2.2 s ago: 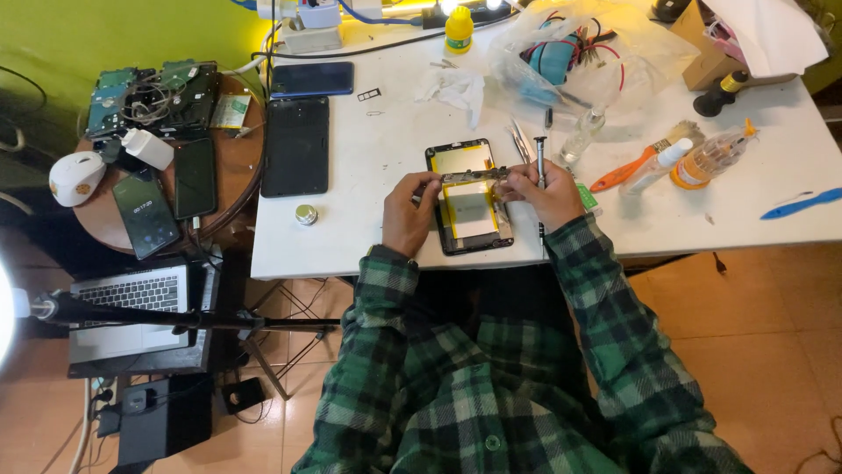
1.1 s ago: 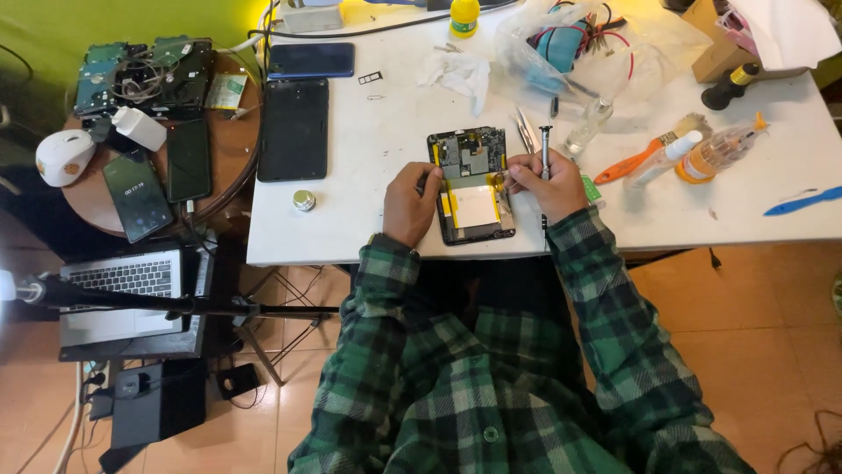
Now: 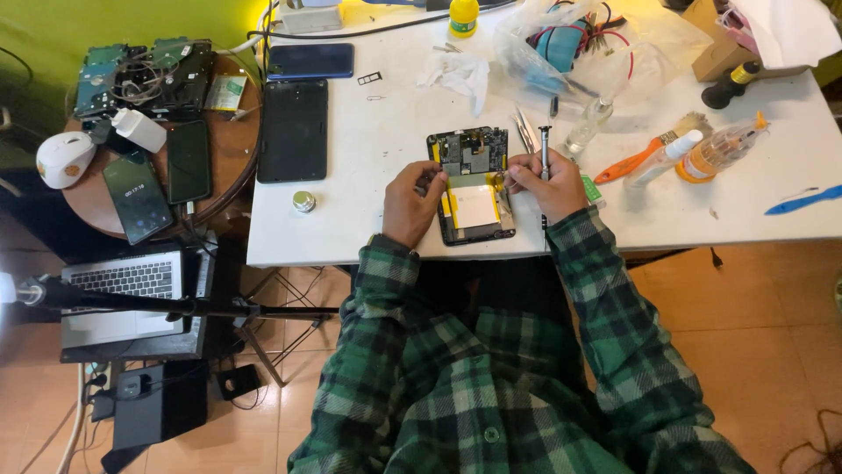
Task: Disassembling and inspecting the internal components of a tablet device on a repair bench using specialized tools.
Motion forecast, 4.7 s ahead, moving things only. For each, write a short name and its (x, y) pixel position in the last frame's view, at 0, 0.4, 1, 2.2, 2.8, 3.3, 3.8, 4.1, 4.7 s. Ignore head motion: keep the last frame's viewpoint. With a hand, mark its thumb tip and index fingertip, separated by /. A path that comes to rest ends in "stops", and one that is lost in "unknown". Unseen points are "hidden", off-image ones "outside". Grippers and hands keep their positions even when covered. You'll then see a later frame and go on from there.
precision screwdriver: (545, 172) (544, 172) (545, 172) (509, 130) stops
left hand: (442, 174)/(439, 167) (443, 174)/(439, 168) (444, 172)/(440, 167) (435, 171)/(433, 169) (431, 171)/(422, 149) (433, 173)/(430, 162) (431, 172)/(426, 161) (435, 172)/(428, 154) (440, 175)/(435, 153)
right hand: (513, 167)/(535, 174) (513, 168)/(535, 173) (514, 166)/(535, 173) (513, 162)/(508, 129) (503, 154)/(499, 127) (495, 162)/(499, 141) (496, 164)/(509, 138) (492, 162)/(495, 141) (477, 169)/(477, 136)

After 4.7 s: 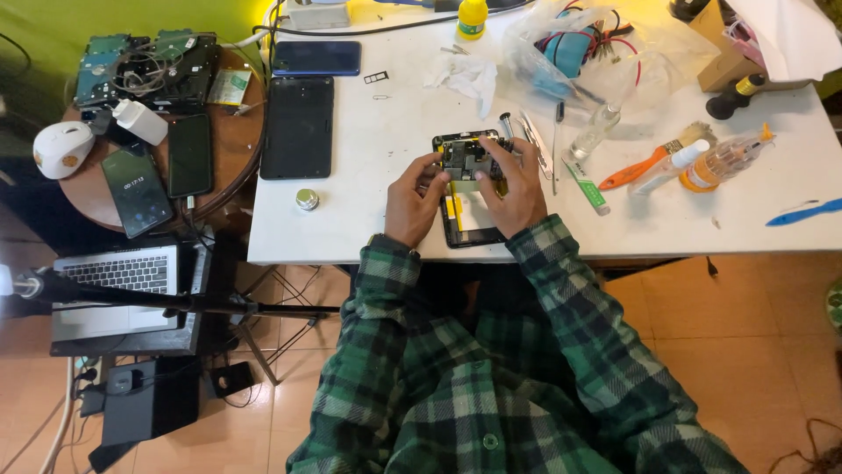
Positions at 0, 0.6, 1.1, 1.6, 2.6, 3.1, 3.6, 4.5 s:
small clear spray bottle: (595, 133) (595, 133) (595, 133) (595, 133) (549, 187) (550, 185) (538, 167) (532, 163)
right hand: (483, 171)/(484, 139) (482, 171)/(485, 139) (482, 171)/(481, 147) (557, 144)/(611, 127) (565, 161)/(538, 130) (563, 162)/(542, 133) (528, 172)/(531, 134) (529, 156)/(517, 141)

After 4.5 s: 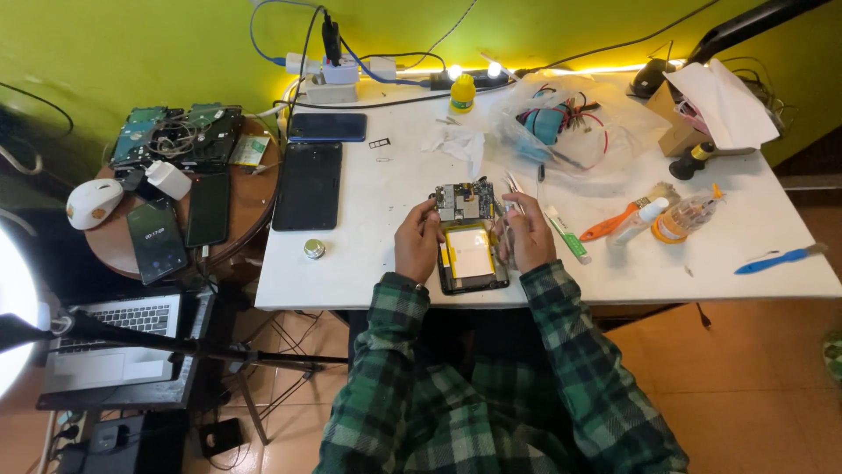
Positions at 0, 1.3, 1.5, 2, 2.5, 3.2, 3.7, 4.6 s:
small clear spray bottle: (516, 217) (514, 221) (515, 221) (523, 221) (529, 224) (527, 222) (515, 224) (504, 230)
right hand: (513, 212)/(502, 199) (505, 217)/(502, 202) (506, 217)/(504, 198) (519, 217)/(513, 201) (524, 219)/(523, 201) (524, 217)/(524, 202) (508, 223)/(505, 207) (492, 226)/(488, 210)

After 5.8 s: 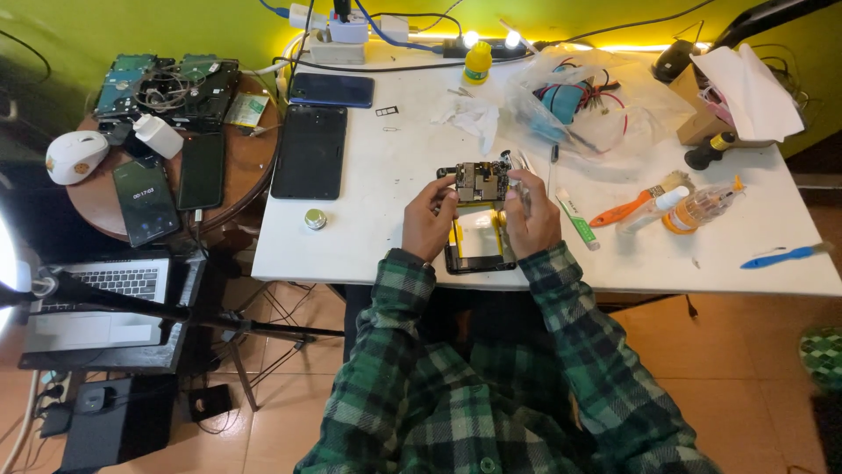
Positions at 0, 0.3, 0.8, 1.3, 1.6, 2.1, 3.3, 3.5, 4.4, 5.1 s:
small clear spray bottle: (522, 200) (505, 203) (499, 194) (502, 201) (514, 200) (592, 173) stops
crumpled white tissue: (471, 116) (471, 116) (471, 116) (471, 116) (471, 116) (471, 116) (538, 147) (505, 195) (484, 183) (496, 183)
right hand: (515, 194)/(511, 175) (492, 194)/(487, 175) (491, 182)/(485, 163) (491, 194)/(486, 176) (507, 194)/(503, 171) (580, 159)/(614, 148) (523, 142)/(560, 111) (492, 194)/(496, 190) (476, 202)/(478, 179) (491, 198)/(488, 178)

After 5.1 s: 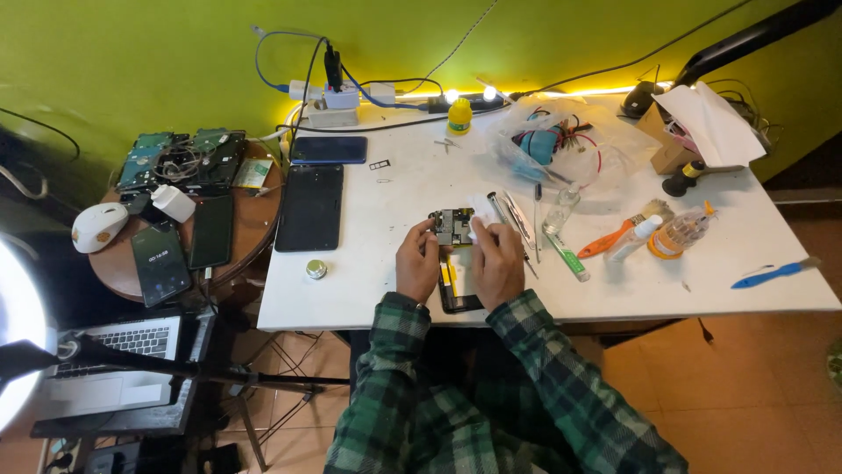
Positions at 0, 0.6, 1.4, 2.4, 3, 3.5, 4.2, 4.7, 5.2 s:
crumpled white tissue: (482, 224) (470, 224) (469, 221) (471, 226) (439, 234) (452, 241) (445, 240) (445, 219) (434, 175)
right hand: (479, 238)/(474, 220) (467, 252)/(459, 233) (462, 247)/(451, 228) (483, 240)/(470, 227) (450, 248)/(441, 234) (457, 255)/(447, 248) (459, 258)/(449, 243) (455, 241)/(449, 226) (451, 225)/(444, 208)

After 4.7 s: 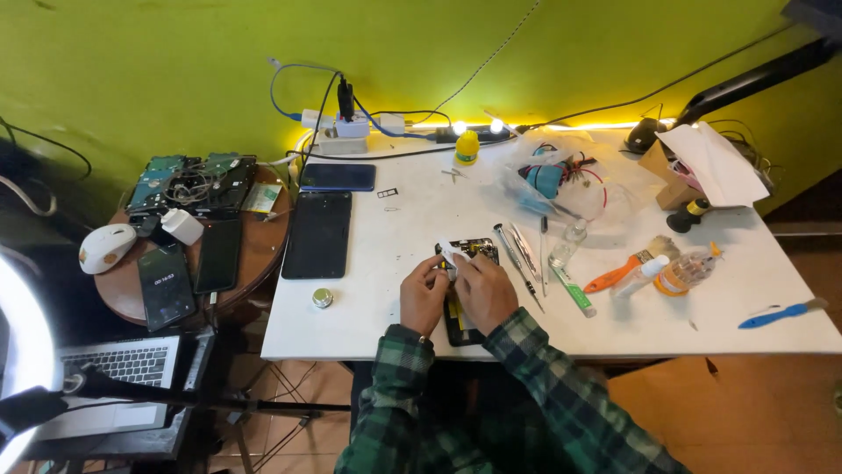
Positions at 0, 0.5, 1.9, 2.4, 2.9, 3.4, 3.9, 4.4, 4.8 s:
crumpled white tissue: (453, 257) (442, 210) (520, 220) stops
toothbrush with dark bristles: (543, 249) (543, 249) (543, 249) (543, 249) (532, 232) (519, 213) (508, 251) (493, 266) (492, 270)
left hand: (443, 275)/(443, 256) (441, 272)/(440, 254) (434, 269)/(434, 240) (438, 264)/(441, 240) (437, 265)/(440, 239) (433, 268)/(435, 238) stops
right hand: (460, 273)/(454, 257) (457, 258)/(450, 240) (565, 263)/(564, 253) (532, 253)/(529, 249) (530, 253)/(523, 230) (519, 212)/(516, 200) (506, 243)/(505, 226) (502, 269)/(495, 254) (507, 272)/(494, 261)

